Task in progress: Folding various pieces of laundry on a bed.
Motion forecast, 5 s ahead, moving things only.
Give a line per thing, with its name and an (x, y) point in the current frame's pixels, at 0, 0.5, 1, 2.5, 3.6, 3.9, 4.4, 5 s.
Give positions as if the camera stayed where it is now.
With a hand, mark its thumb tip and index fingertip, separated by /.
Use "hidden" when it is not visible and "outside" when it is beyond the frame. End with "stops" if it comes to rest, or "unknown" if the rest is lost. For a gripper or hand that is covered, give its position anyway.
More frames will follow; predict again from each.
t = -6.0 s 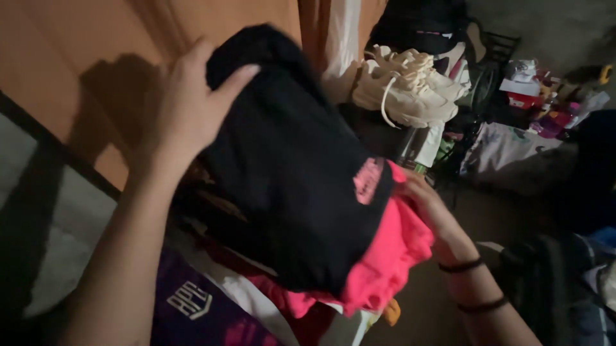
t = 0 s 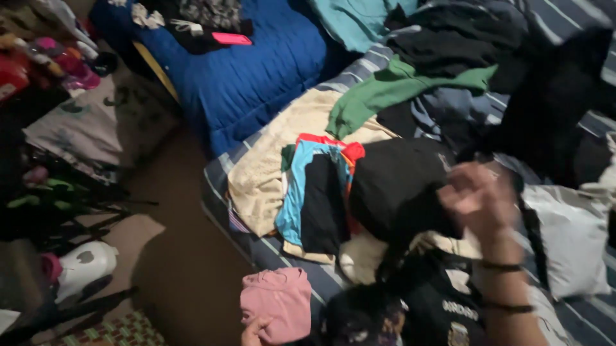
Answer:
light pink top: hidden hidden (281, 268) outside hidden hidden hidden hidden
small black top: (324, 204) (326, 215) (341, 205) hidden hidden hidden hidden hidden
right hand: (481, 193)/(457, 182) (340, 236)/(349, 246) (381, 232)/(382, 230) outside unknown

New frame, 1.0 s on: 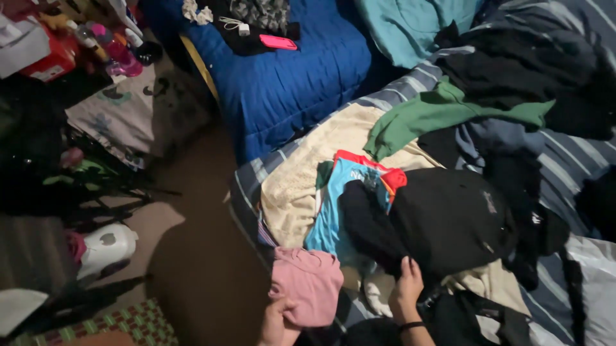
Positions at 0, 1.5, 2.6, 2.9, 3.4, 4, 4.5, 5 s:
light pink top: (306, 285) outside hidden hidden hidden hidden hidden hidden
right hand: (408, 259)/(408, 256) outside unknown

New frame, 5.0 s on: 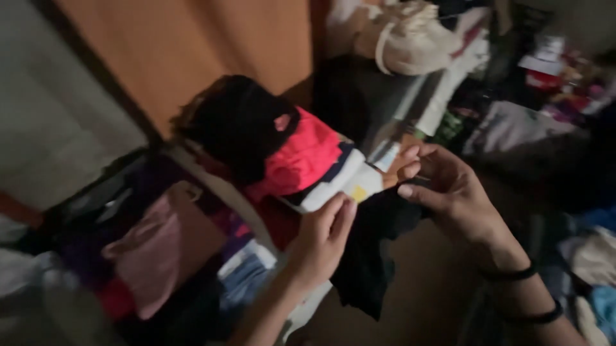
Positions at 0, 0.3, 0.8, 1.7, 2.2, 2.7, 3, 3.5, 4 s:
small black top: (371, 245) (455, 239) (470, 279) (488, 289) (439, 246) (449, 220) (428, 258) (326, 240) (152, 243)
left hand: (357, 207)/(359, 208) (449, 256)/(434, 226) (440, 239)/(446, 243) (438, 250)/(431, 230) (411, 220)/(414, 199) (454, 245)/(447, 207) (431, 224)/(386, 165) (313, 225)/(287, 217) (108, 174)/(53, 172)
right hand: (404, 195)/(404, 163) (501, 183)/(526, 159) (488, 306)/(513, 245) (503, 266)/(493, 244) (501, 221)/(506, 205) (473, 197)/(470, 190) (439, 231)/(441, 197) (345, 290)/(340, 253) (187, 238)/(192, 197)

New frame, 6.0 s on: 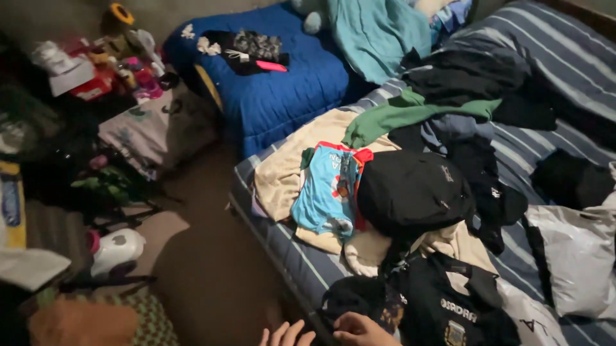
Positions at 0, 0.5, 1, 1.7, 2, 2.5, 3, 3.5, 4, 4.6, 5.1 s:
light blue and orange marathon shirt: (329, 190) (329, 190) (339, 193) (332, 202) (349, 199) (416, 196) (454, 271) (539, 321) (525, 300) (538, 301) (570, 317)
right hand: (335, 334)/(335, 327) (296, 240)/(298, 231) (314, 225)/(320, 225) (334, 212)/(338, 214) (389, 206)/(382, 201) (425, 253)/(401, 246) (530, 276)/(517, 259) outside outside outside outside

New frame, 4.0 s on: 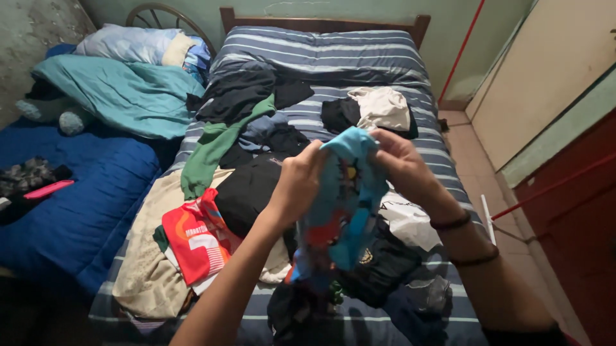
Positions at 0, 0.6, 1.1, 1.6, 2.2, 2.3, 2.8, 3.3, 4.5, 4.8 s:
light blue and orange marathon shirt: (339, 207) (340, 201) (363, 195) (359, 203) (374, 269) (363, 284) (273, 265) (225, 225) (228, 221) (233, 228)
left hand: (325, 152)/(326, 155) (348, 218)/(343, 191) (271, 199)/(273, 187) (235, 166)/(236, 164) (175, 299)/(180, 268) (155, 309)/(162, 282) (110, 260)/(117, 236) (110, 215)/(112, 206) (135, 230)/(137, 221) (133, 262)/(145, 255)
right hand: (372, 151)/(357, 142) (377, 139)/(368, 135) (493, 111)/(480, 114) (478, 142)/(478, 130) (521, 223)/(522, 234) (514, 234)/(516, 240) (423, 192)/(419, 193) (321, 148)/(317, 151) (302, 167)/(302, 170) (327, 212)/(326, 215)

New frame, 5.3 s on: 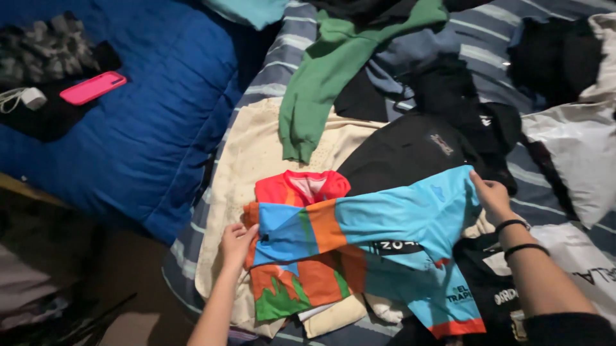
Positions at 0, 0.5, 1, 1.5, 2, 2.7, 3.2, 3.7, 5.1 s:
light blue and orange marathon shirt: (361, 248) (364, 246) (353, 221) (353, 218) (349, 221) (366, 217) (352, 209) stops
left hand: (255, 226)/(243, 223) (256, 224)/(250, 225) (212, 195)/(213, 192) (246, 225)/(231, 214) (269, 316)/(269, 284) (228, 258)/(233, 257) (231, 240)/(233, 242) (230, 238)/(233, 245) (244, 221)/(239, 219)
right hand: (472, 173)/(474, 183) (475, 174)/(481, 180) (484, 137)/(490, 136) (476, 177)/(490, 176) (457, 278)/(432, 282) (504, 217)/(509, 210) (441, 211)/(447, 203) (458, 180)/(468, 177) (403, 205)/(408, 194)

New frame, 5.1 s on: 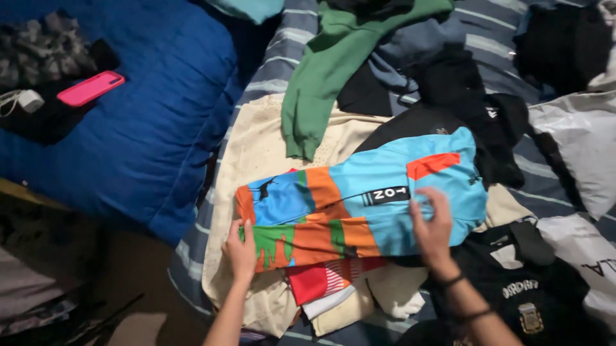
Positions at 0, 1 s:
light blue and orange marathon shirt: (356, 207) (430, 194)
left hand: (249, 222)/(245, 220) (465, 240)/(459, 232)
right hand: (412, 203)/(417, 191) (492, 179)/(472, 185)

